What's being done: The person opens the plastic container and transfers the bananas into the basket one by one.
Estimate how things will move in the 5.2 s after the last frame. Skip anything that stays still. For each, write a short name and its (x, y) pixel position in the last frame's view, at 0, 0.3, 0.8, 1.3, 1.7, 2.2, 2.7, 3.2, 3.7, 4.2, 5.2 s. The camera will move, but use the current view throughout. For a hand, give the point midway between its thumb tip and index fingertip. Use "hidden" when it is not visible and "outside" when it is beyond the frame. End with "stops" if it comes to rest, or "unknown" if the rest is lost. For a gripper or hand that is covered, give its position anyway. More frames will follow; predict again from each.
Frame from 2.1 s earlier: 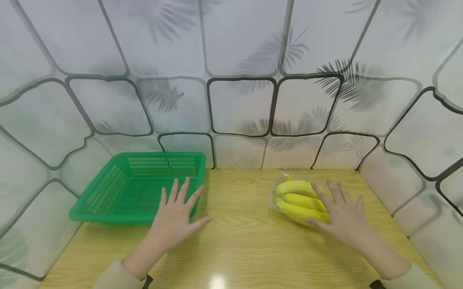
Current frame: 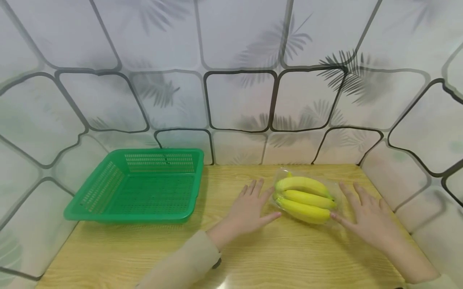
clear plastic container of bananas: (305, 198) (305, 198) (305, 198) (306, 198) (303, 198) (299, 197) (293, 198) (285, 199) (278, 199) (272, 199) (260, 202)
right hand: (333, 196) (331, 200) (329, 203) (327, 203) (324, 203) (319, 201) (313, 200) (306, 201) (299, 200) (293, 200) (282, 203)

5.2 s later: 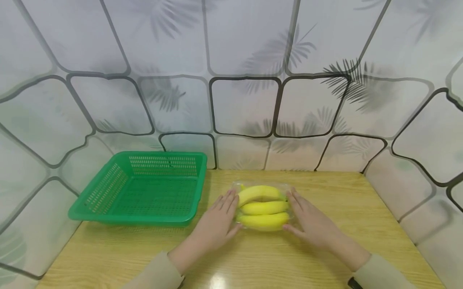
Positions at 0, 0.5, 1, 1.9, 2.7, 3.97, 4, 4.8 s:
clear plastic container of bananas: (263, 206) (259, 209) (258, 211) (258, 215) stops
right hand: (285, 208) (281, 209) (280, 211) (280, 217) (280, 217) (273, 220) (272, 221) (255, 221)

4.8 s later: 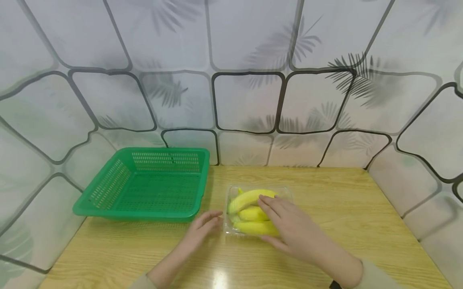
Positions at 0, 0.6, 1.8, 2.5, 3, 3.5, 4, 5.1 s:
left hand: (219, 216) (222, 219) (225, 225) (226, 228) stops
right hand: (258, 217) (240, 215) (227, 221) stops

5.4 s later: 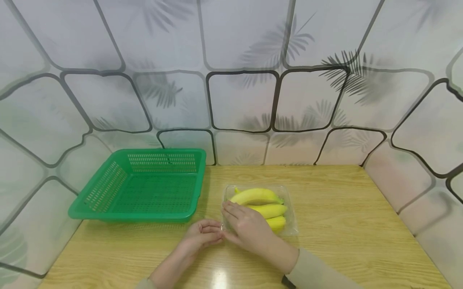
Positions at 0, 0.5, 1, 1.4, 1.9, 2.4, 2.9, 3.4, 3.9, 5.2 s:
left hand: (223, 230) (223, 228) (224, 231) (228, 237) (238, 244) (250, 251) (262, 252) (273, 249) (278, 244) (288, 239)
right hand: (220, 221) (221, 221) (222, 218) (229, 218) (241, 219) (253, 216) (267, 213) (280, 208) (289, 209) (288, 218)

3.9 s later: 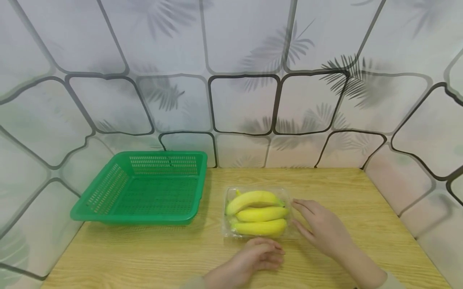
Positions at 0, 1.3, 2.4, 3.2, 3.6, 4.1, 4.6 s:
left hand: (280, 246) (289, 241) (292, 238) stops
right hand: (290, 211) (289, 220) stops

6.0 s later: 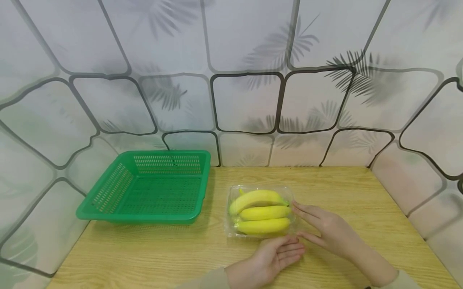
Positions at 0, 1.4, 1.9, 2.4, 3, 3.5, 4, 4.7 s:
left hand: (294, 238) (289, 239) (288, 240) (284, 240) (281, 241) stops
right hand: (294, 220) (297, 191) (296, 178) (296, 164) (293, 160) (291, 164) (290, 168) (293, 175)

